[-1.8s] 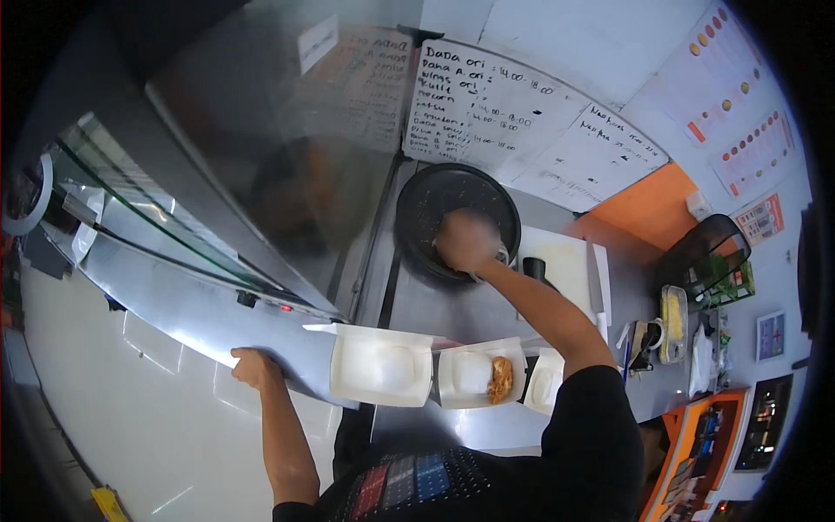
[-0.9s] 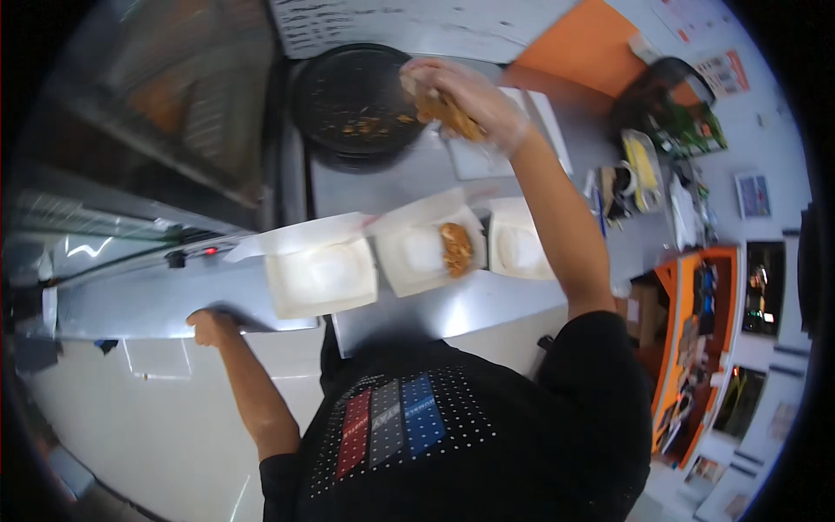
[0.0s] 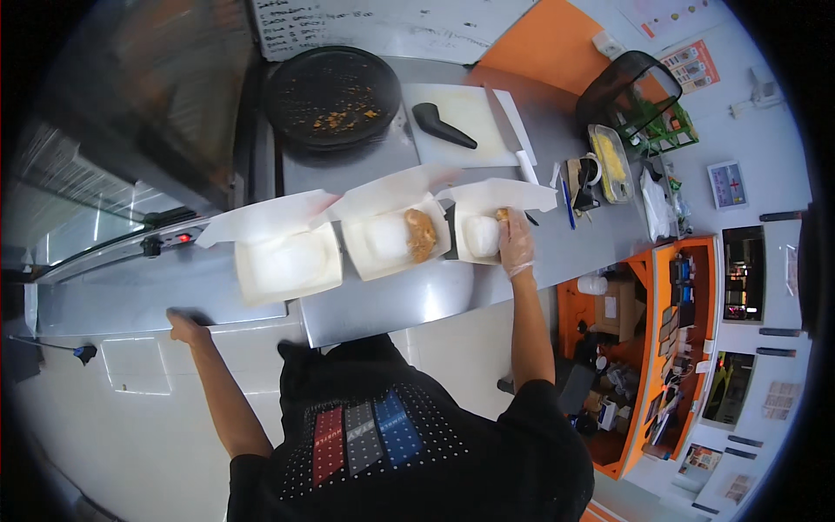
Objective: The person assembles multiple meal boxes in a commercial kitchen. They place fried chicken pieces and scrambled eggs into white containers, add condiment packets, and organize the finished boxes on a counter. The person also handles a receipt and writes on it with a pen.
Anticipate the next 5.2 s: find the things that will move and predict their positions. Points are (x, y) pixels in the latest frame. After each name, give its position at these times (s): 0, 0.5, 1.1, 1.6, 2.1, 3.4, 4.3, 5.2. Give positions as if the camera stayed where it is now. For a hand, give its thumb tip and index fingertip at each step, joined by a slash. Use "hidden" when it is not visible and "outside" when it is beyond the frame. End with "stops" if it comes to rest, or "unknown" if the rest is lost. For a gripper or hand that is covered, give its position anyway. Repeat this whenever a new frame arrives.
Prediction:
fried chicken piece: (502, 218) (510, 234) stops
fried chicken drumstick: hidden hidden hidden hidden hidden (181, 418) (418, 165) (327, 90)
black stone pestle: (441, 127) (441, 127) (441, 127) (441, 127) (441, 127) (441, 127) (441, 127) (433, 111)
left hand: (170, 307)/(182, 309) (262, 461)/(268, 459) (172, 388)/(176, 386) (139, 381)/(141, 379) (100, 340)/(104, 338) unknown
right hand: (502, 222)/(509, 208) (413, 281)/(418, 275) unknown

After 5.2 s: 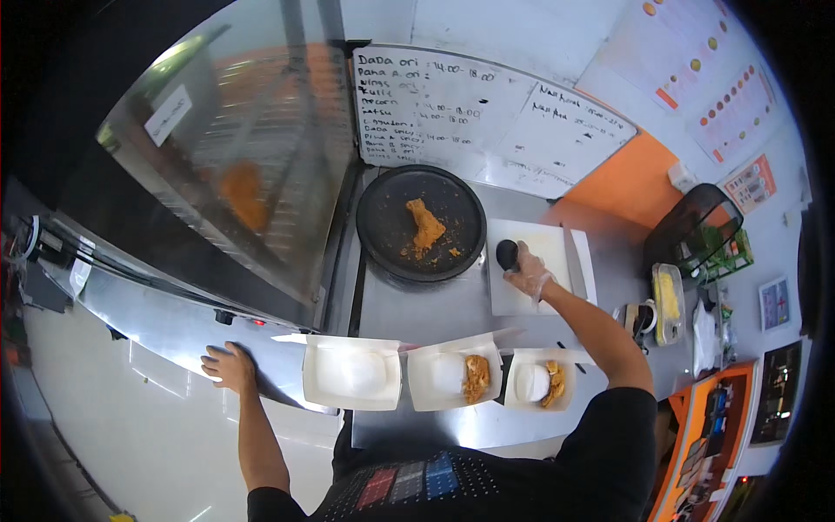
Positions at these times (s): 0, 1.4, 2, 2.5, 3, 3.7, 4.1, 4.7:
fried chicken drumstick: (424, 227) (424, 227) (424, 227) (424, 227) (424, 227) (407, 232) (407, 243) (444, 227)
black stone pestle: (509, 257) (436, 208) (411, 207) (409, 203) (499, 202) (526, 257) stops
right hand: (511, 273)/(523, 251) (424, 193)/(454, 199) (405, 196)/(431, 187) (409, 190)/(433, 203) (496, 200)/(518, 207) (412, 254)/(405, 214) (407, 251)/(406, 230) (440, 204)/(435, 208)

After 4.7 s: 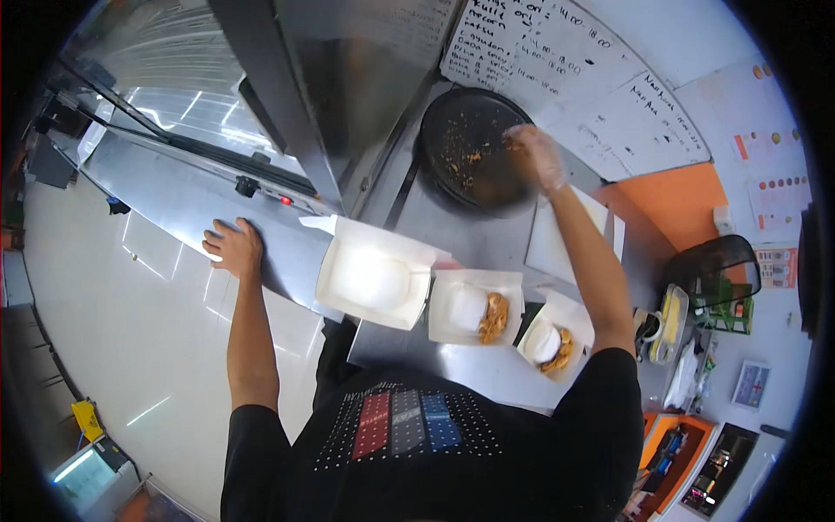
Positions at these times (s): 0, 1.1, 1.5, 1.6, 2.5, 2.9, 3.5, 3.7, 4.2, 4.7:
fried chicken drumstick: (519, 157) hidden hidden hidden (388, 291) stops
left hand: (239, 221)/(214, 224) (379, 296)/(381, 268) (382, 292)/(395, 259) (380, 293)/(395, 260) (249, 312)/(256, 307) (217, 352)/(219, 336) (222, 354)/(224, 348) (166, 297)/(165, 283) unknown
right hand: (515, 136)/(507, 138) (378, 280)/(383, 265) (384, 288)/(387, 267) (386, 289)/(391, 268) (286, 304)/(292, 303) (268, 288)/(292, 275) (252, 276)/(256, 272) (245, 281)/(250, 279) (253, 306)/(257, 301) (262, 304)/(265, 299)

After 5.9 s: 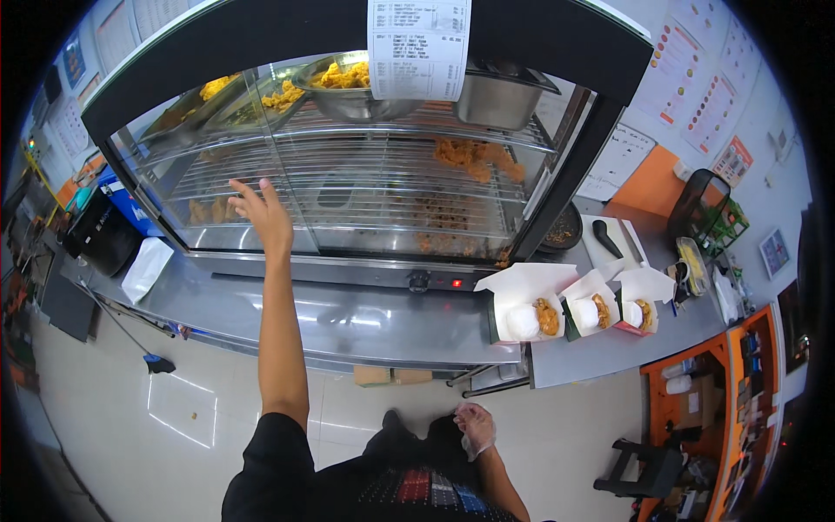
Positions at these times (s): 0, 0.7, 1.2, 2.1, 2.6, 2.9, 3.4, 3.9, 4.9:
printed paper receipt: (419, 44) (419, 44) (419, 44) (419, 44) (419, 44) (419, 44) (418, 68) (417, 72) (416, 47)
left hand: (262, 181)/(232, 184) (512, 429)/(506, 427) (516, 459)/(501, 458) (332, 449)/(346, 429) (346, 266)/(337, 233) (379, 103)/(357, 72) (400, 81)/(400, 74) (397, 82)/(398, 76) (383, 80)/(382, 68)
right hand: (461, 410)/(460, 410) (513, 412)/(508, 412) (529, 492)/(529, 487) (472, 437)/(474, 443) (476, 431)/(478, 434) (476, 449)/(477, 455) (471, 470)/(470, 477) (475, 449)/(477, 454) (482, 440)/(481, 446)

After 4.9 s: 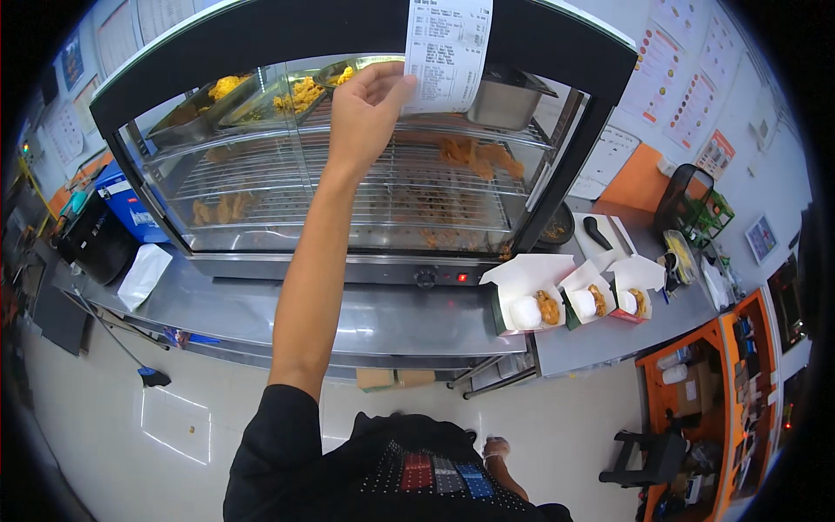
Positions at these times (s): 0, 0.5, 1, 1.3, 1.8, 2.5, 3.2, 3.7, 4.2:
left hand: (414, 80)/(409, 71) (414, 81)/(403, 64) (493, 295)/(497, 299) (528, 482)/(534, 480) (617, 343)/(619, 334) (576, 292)/(570, 287) (682, 262)/(679, 260) (706, 240)/(705, 238) (682, 199)/(680, 197)
right hand: (490, 436)/(489, 442) (486, 438)/(487, 442) (492, 451)/(489, 456) (514, 469)/(506, 476) (560, 466)/(556, 472) (621, 444)/(617, 447) (715, 289)/(715, 288) (712, 228)/(712, 225) (697, 215)/(695, 216)

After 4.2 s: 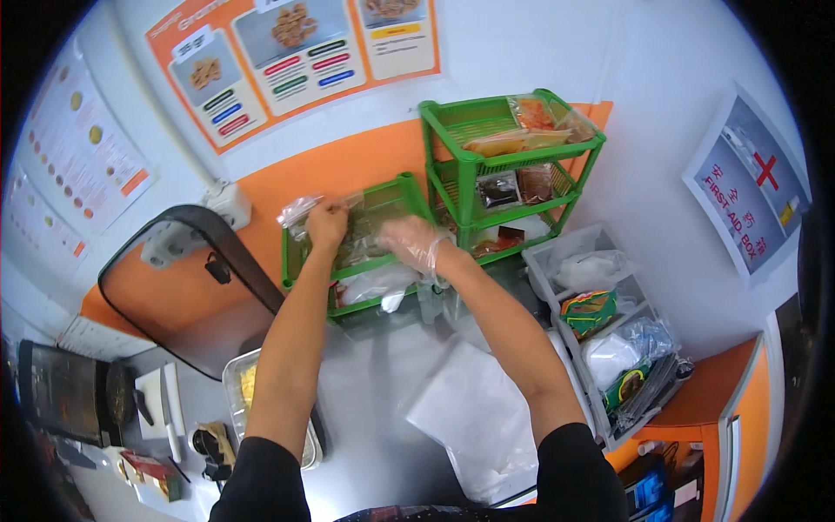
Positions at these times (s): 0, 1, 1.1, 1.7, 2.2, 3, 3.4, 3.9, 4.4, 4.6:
green sauce packet: (359, 235) outside outside (144, 494) (139, 463) (125, 461) (125, 461) hidden hidden hidden
green sauce packet: (342, 215) outside outside outside (114, 473) hidden hidden hidden hidden hidden
left hand: (344, 209)/(344, 205) outside outside outside (108, 472)/(110, 468) (110, 464)/(104, 460) (156, 494)/(159, 495) (243, 497)/(244, 497) (398, 498)/(395, 479) (412, 482)/(401, 463)
right hand: (382, 239)/(387, 238) outside outside (143, 489)/(144, 488) (135, 454)/(135, 453) (146, 496)/(144, 491) outside outside (521, 255)/(530, 246) (533, 182)/(543, 178)

